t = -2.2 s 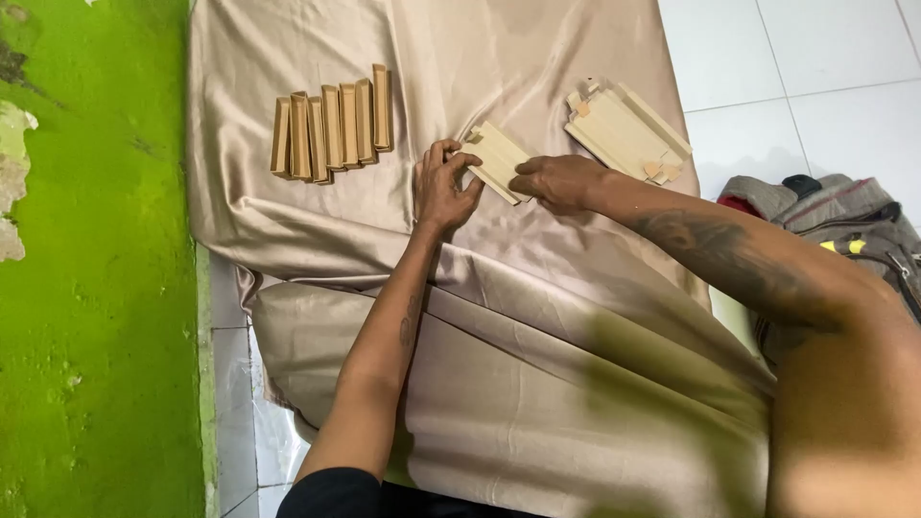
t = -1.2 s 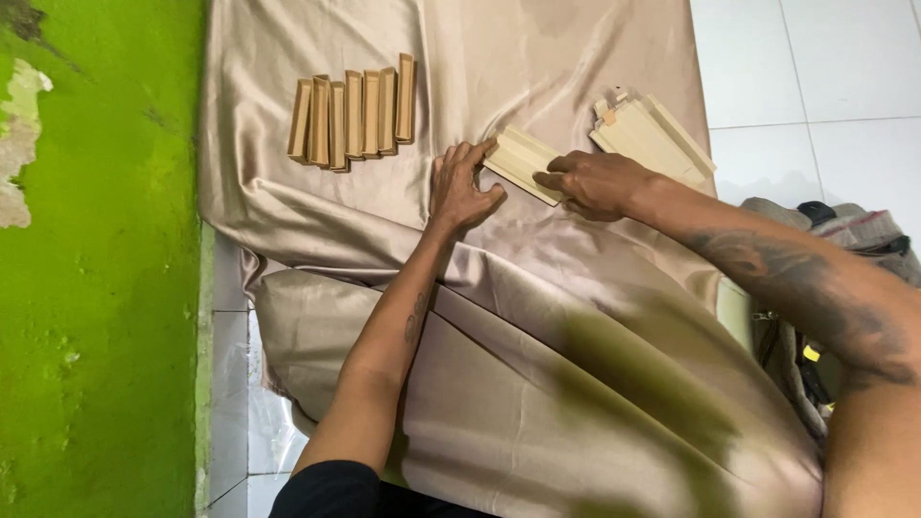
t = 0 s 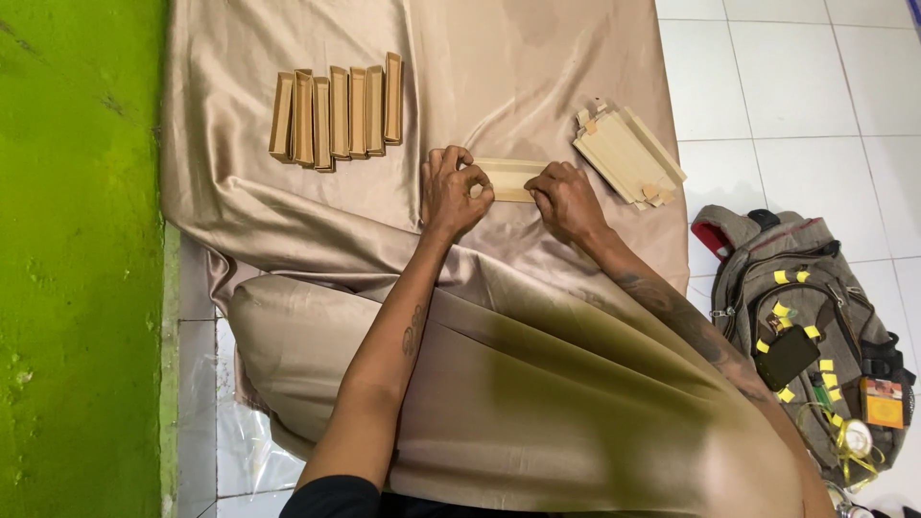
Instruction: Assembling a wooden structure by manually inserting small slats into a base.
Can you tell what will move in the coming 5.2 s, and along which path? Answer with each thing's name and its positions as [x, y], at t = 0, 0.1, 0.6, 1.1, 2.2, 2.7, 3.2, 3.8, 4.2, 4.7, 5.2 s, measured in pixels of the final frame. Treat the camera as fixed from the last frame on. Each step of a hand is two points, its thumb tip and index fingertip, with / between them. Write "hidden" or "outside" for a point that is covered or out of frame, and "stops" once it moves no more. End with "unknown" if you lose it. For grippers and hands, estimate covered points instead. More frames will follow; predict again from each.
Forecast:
foldable brown cardboard tray: [508, 180] [508, 181] [507, 181] [505, 178] [506, 183] [505, 185] [501, 185] [497, 186] [497, 189] [502, 187] [491, 155]
left hand: [488, 190]/[480, 190] [489, 190]/[482, 188] [488, 191]/[483, 189] [495, 185]/[488, 187] [496, 191]/[486, 185] [495, 186]/[489, 181] [502, 201]/[485, 191] [497, 196]/[488, 183] [501, 191]/[487, 188] [501, 190]/[491, 183] [484, 180]/[476, 161]
right hand: [533, 193]/[530, 189] [530, 193]/[528, 190] [524, 200]/[527, 198] [523, 189]/[527, 184] [524, 196]/[522, 183] [521, 204]/[523, 189] [517, 190]/[525, 190] [516, 194]/[529, 196] [515, 195]/[518, 191] [519, 191]/[514, 174] [484, 195]/[474, 175]

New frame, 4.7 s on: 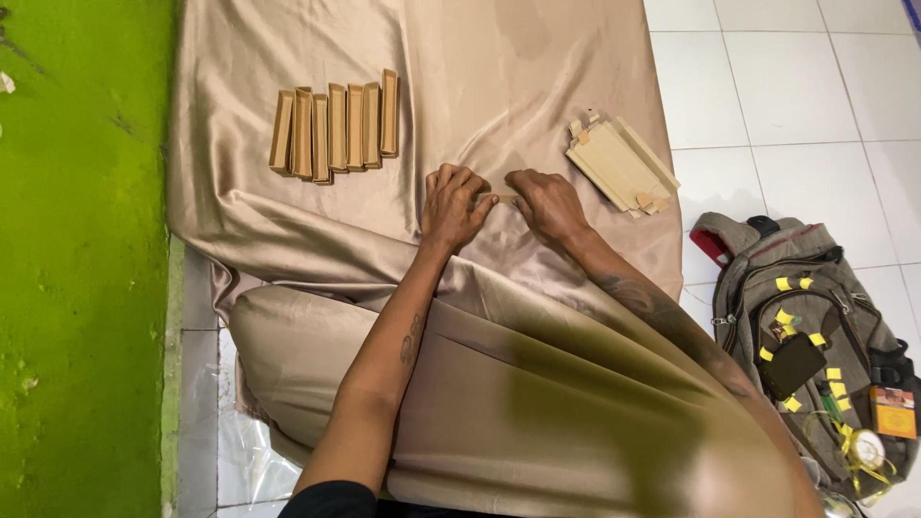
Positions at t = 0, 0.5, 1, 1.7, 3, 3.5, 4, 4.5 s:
foldable brown cardboard tray: [498, 197] [486, 166] [496, 162] [495, 164] [484, 154] [493, 152] [488, 152] [483, 159]
left hand: [496, 200]/[487, 193] [480, 191]/[472, 172] [483, 203]/[495, 177] [472, 197]/[488, 182] [494, 199]/[492, 187] [486, 195]/[489, 189] [488, 197]/[490, 188] [483, 201]/[501, 174]
right hand: [515, 201]/[510, 184] [479, 205]/[469, 185] [503, 188]/[495, 181] [497, 216]/[489, 192] [498, 196]/[498, 191] [494, 199]/[491, 190] [495, 198]/[495, 193] [505, 205]/[500, 195]

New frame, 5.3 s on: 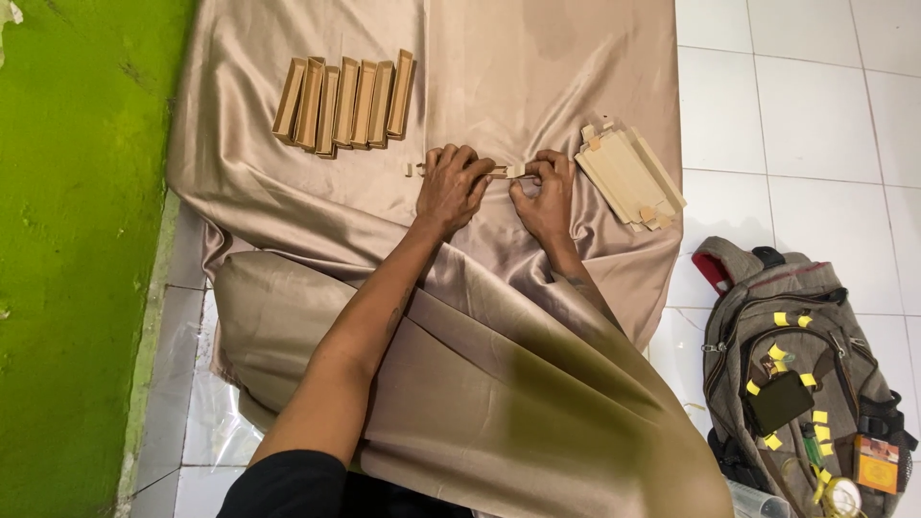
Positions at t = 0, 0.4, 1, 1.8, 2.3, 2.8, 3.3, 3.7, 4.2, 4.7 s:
right hand: [514, 185]/[525, 172] [506, 181]/[504, 170] [502, 192]/[509, 188] [505, 190]/[508, 181] [509, 183]/[516, 187] [516, 187]/[506, 165] [500, 188]/[502, 168] [504, 186]/[499, 170] [503, 182]/[495, 180] [504, 180]/[499, 168]

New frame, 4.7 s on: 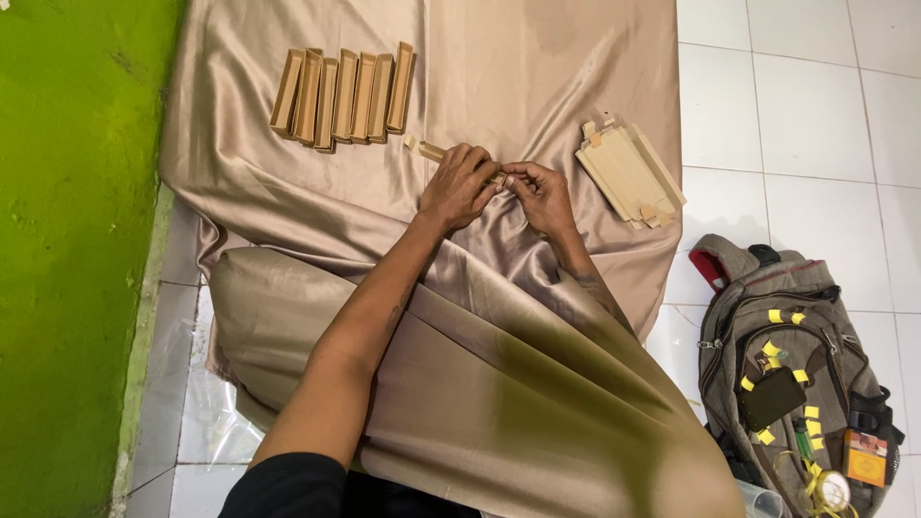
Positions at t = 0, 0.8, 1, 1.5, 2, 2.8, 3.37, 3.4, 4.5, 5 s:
foldable brown cardboard tray: [459, 163] [456, 161] [464, 164] [486, 158] [496, 157] [493, 147] stops
left hand: [499, 187]/[498, 173] [495, 188]/[495, 173] [495, 198]/[495, 154] [481, 176]/[474, 155] [481, 188]/[494, 162] [488, 199]/[495, 166] [485, 191]/[491, 179] [486, 190]/[491, 179] [488, 188]/[494, 177] [488, 188]/[502, 160]
right hand: [505, 178]/[500, 165] [501, 179]/[501, 168] [499, 177]/[502, 164] [500, 187]/[491, 167] [492, 191]/[496, 164] [506, 189]/[510, 159] [498, 193]/[493, 167] [497, 192]/[493, 168] [495, 185]/[496, 180] [494, 187]/[489, 180]

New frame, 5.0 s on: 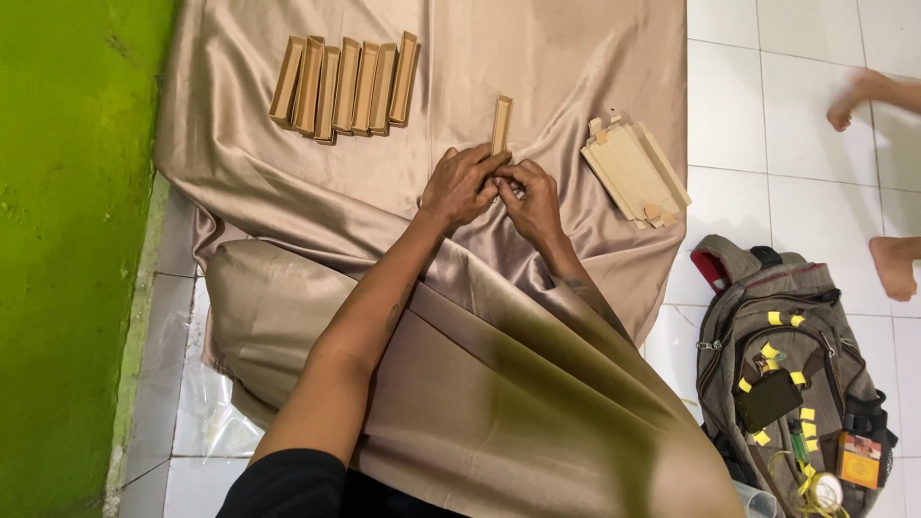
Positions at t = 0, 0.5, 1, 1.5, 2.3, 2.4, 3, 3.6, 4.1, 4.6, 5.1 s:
foldable brown cardboard tray: [499, 138] [499, 137] [495, 136] [480, 161] stops
right hand: [498, 182]/[493, 175] [497, 181]/[493, 176] [503, 179]/[494, 173] [538, 165]/[536, 145] [530, 160]/[536, 144] [527, 161]/[533, 145] [524, 170]/[528, 157] [527, 171]/[525, 161] [523, 164]/[523, 159] [522, 171]/[525, 162] [522, 174]/[522, 166]

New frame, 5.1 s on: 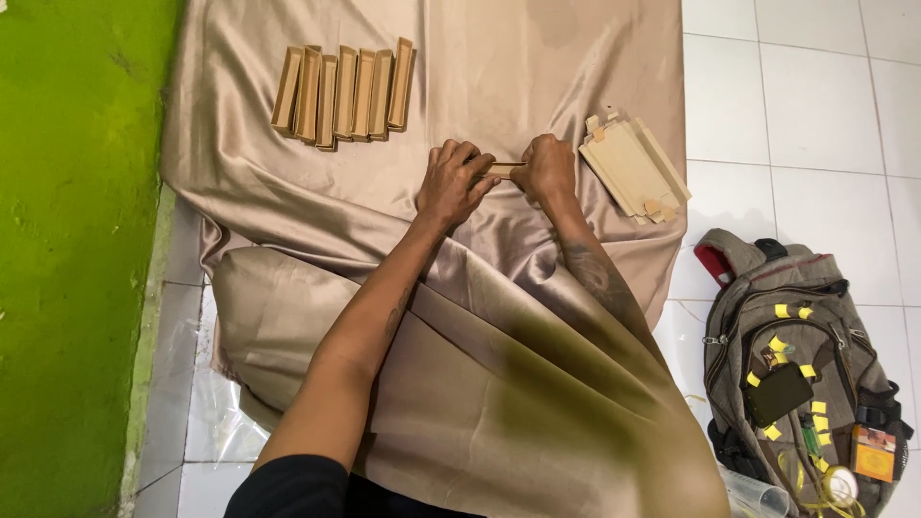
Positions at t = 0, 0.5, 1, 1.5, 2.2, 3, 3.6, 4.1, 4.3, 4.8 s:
foldable brown cardboard tray: [485, 168] [485, 167] [485, 163] [482, 166] [482, 169] [474, 158] [314, 88] [323, 92] stops
left hand: [497, 180]/[494, 162] [497, 174]/[490, 162] [464, 170]/[463, 131] [449, 172]/[450, 151] [460, 174]/[460, 161] [450, 169]/[451, 159] [325, 119]/[304, 109] [338, 131]/[305, 103] [399, 140]/[381, 116] [519, 170]/[514, 156]
right hand: [522, 175]/[521, 167] [515, 178]/[520, 152] [515, 173]/[527, 161] [515, 176]/[523, 165] [507, 182]/[512, 159] [506, 183]/[537, 136] [509, 181]/[528, 152] stops

